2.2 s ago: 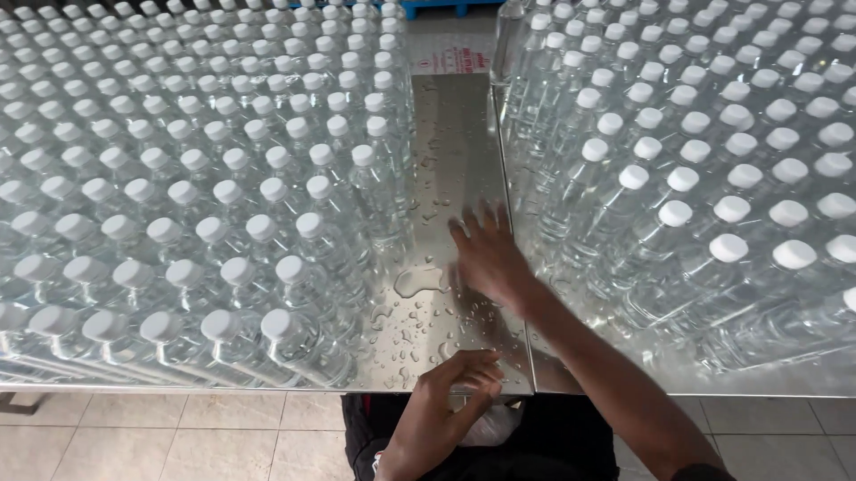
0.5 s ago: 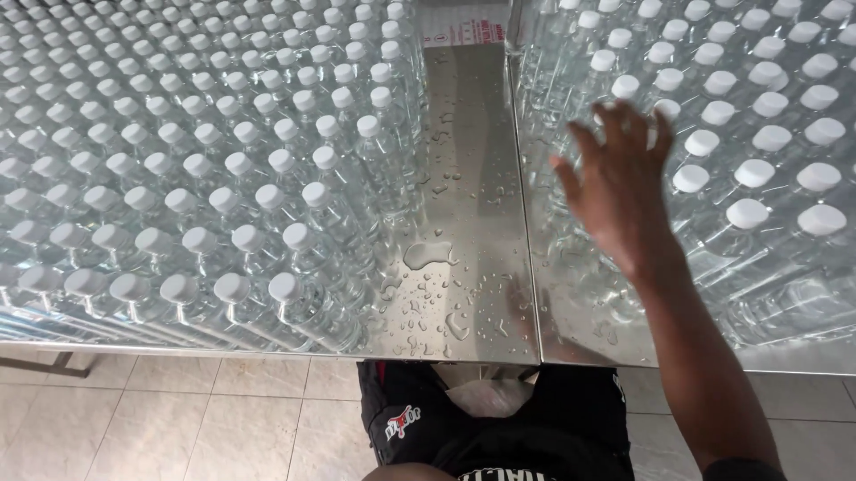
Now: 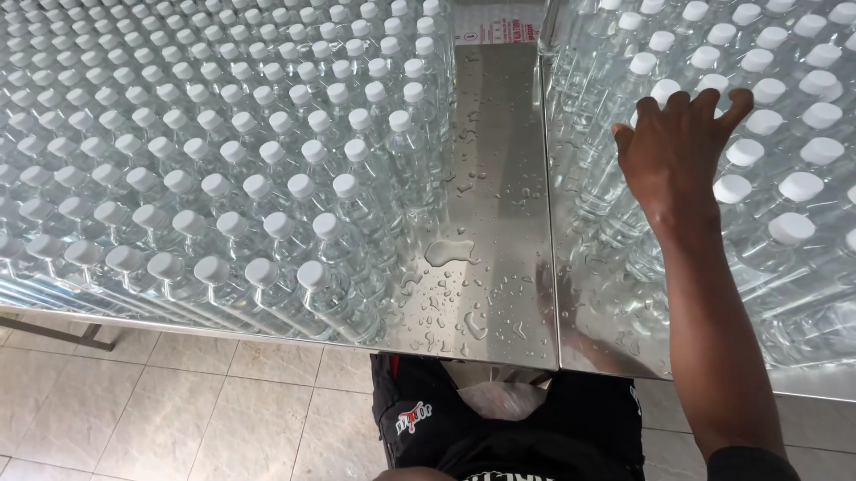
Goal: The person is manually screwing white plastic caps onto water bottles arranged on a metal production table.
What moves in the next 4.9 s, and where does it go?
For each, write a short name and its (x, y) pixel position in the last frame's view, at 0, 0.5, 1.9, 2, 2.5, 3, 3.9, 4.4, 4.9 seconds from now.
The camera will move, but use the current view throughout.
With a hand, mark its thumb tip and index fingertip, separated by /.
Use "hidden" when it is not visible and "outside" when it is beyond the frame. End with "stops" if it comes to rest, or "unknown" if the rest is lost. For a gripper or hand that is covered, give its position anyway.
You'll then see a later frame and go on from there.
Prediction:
clear water bottle with white cap: (605, 174) (597, 177) (466, 290) (465, 289) (464, 287) (500, 321) (482, 332) (491, 350) (510, 378)
right hand: (618, 123)/(647, 128) (599, 137)/(634, 125) (544, 240)/(538, 227) (539, 240)/(534, 230) (529, 252)/(523, 228) (556, 282)/(526, 256) (541, 287)/(531, 264) (542, 280)/(569, 293) (569, 306)/(578, 313)

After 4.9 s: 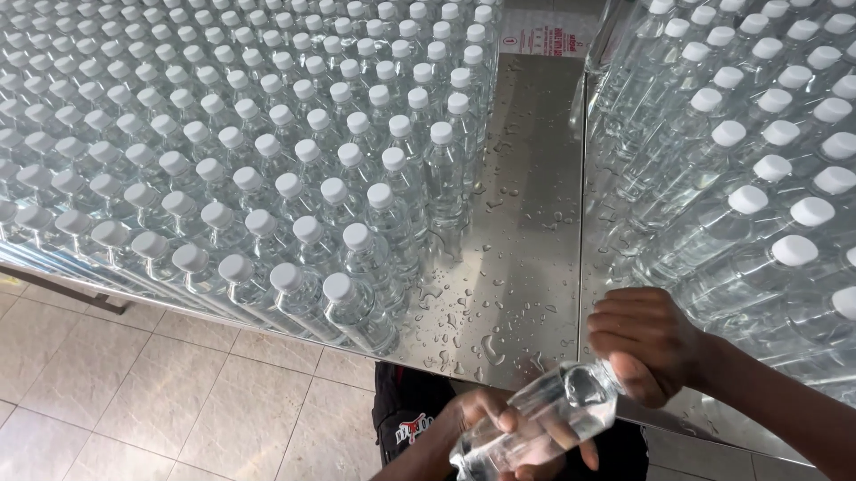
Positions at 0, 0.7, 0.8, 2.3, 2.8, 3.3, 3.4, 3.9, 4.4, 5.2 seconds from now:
clear water bottle with white cap: (538, 420) (512, 335) (524, 317) (445, 210) stops
clear water bottle with white cap: (693, 243) (693, 243) (693, 243) (693, 243) (693, 243) (690, 234) (679, 238) (568, 346) (503, 324) (499, 318)
left hand: (505, 428)/(574, 448) (494, 349)/(516, 300) (515, 344)/(507, 282) unknown
right hand: (618, 361)/(621, 362) (570, 301)/(569, 294) (572, 244)/(557, 292) (472, 247)/(500, 179) (648, 247)/(686, 195) (715, 190)/(760, 208) (696, 201)/(737, 207) (597, 304)/(589, 283) (573, 267)/(564, 246) (581, 281)/(570, 275)

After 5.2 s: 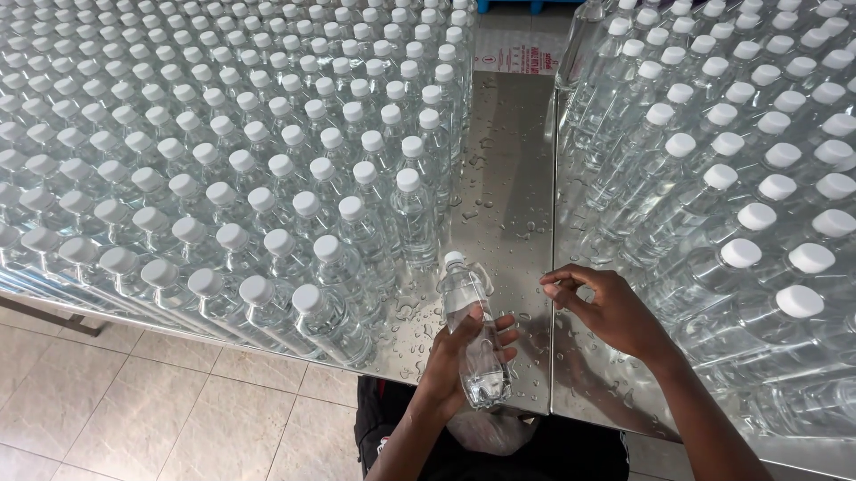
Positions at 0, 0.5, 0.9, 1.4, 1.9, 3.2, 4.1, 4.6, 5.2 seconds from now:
clear water bottle with white cap: (472, 330) (473, 335) (498, 370) (490, 388) (502, 350) (483, 393) (480, 400) (492, 350) (416, 286)
left hand: (478, 314)/(490, 307) (498, 359)/(488, 311) (513, 414)/(517, 336) (501, 429)/(528, 362) (504, 378)/(498, 319) (486, 428)/(518, 403) (480, 424)/(512, 416) (505, 380)/(490, 321) (456, 302)/(388, 261)
right hand: (549, 291)/(539, 286) (545, 305)/(533, 264) (559, 338)/(539, 307) (560, 357)/(574, 342) (546, 308)/(538, 304) (551, 347)/(567, 334) (539, 310)/(571, 340) (539, 286)/(570, 304) (423, 300)/(416, 236)

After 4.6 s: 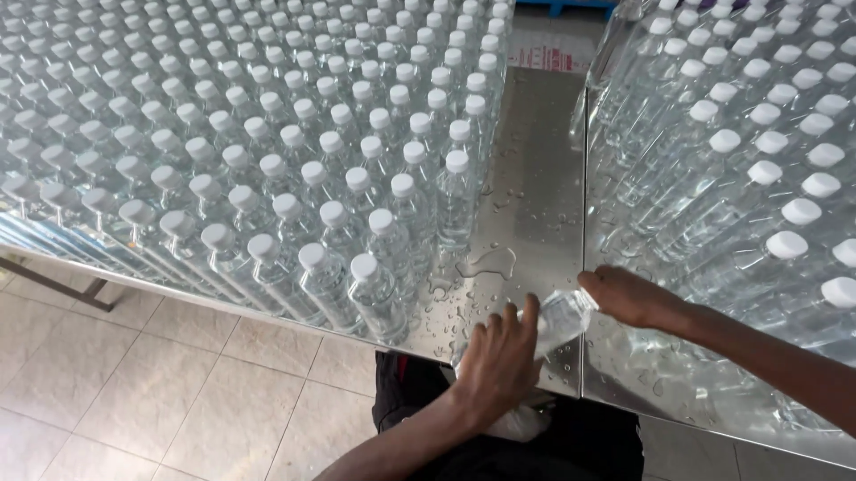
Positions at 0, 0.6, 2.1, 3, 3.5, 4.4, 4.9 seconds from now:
clear water bottle with white cap: (528, 334) (461, 266) (451, 242) stops
clear water bottle with white cap: (725, 283) (725, 283) (745, 321) (543, 339) (516, 316) (526, 326) (539, 383)
left hand: (540, 362)/(528, 305) (495, 285)/(431, 243) (528, 331)/(524, 306) (558, 329)/(557, 312) (524, 294)/(536, 290) (556, 342)/(534, 290) (555, 418)/(574, 356)
right hand: (575, 275)/(606, 293) (469, 278)/(465, 217) (736, 235)/(779, 247) (536, 248)/(528, 245) (589, 266)/(581, 253) (597, 299)/(590, 257) (627, 375)/(625, 348)

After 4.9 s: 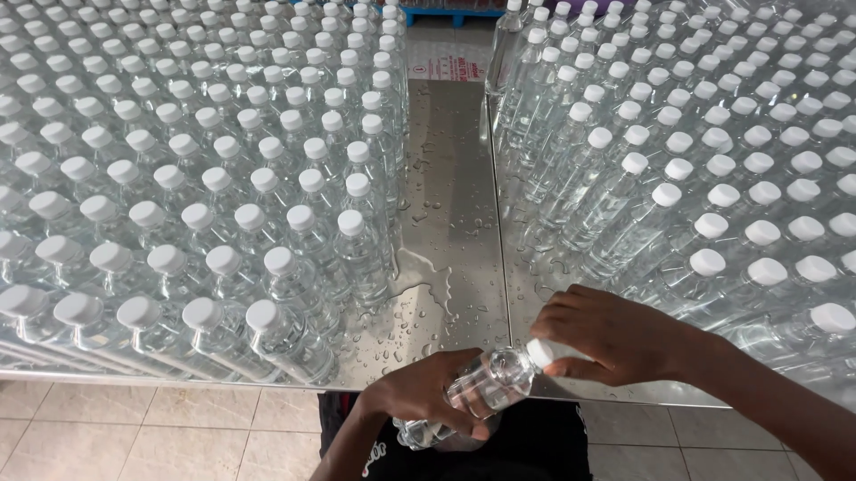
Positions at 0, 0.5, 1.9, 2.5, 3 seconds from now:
clear water bottle with white cap: (472, 394) (475, 384) (482, 452) (489, 367) (433, 325)
left hand: (484, 433)/(500, 361) (493, 425)/(483, 360) unknown
right hand: (548, 372)/(544, 344) (533, 354)/(538, 352) (530, 425)/(525, 409) (522, 300)/(542, 339) (445, 320)/(435, 284)

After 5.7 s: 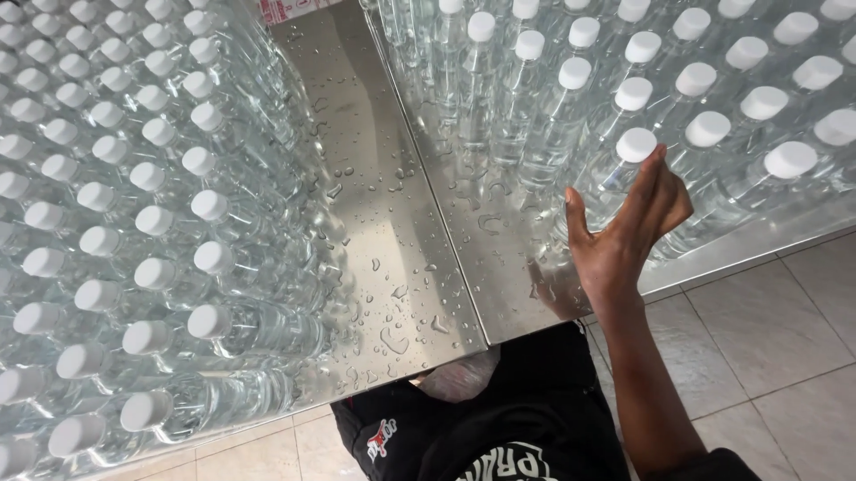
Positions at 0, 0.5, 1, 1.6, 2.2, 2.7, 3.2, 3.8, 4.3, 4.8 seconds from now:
clear water bottle with white cap: (602, 195) (568, 222) (539, 240) (417, 340) (390, 314) (381, 323) (405, 365) (419, 355) (431, 391) (466, 414)
right hand: (569, 188)/(655, 157) (538, 212)/(612, 178) (509, 249)/(568, 213) (407, 326)/(418, 242) (508, 290)/(504, 258) (482, 313)/(465, 277) (444, 303)/(407, 278) (478, 310)/(445, 261) (471, 325)/(508, 302) (488, 456)/(481, 385)

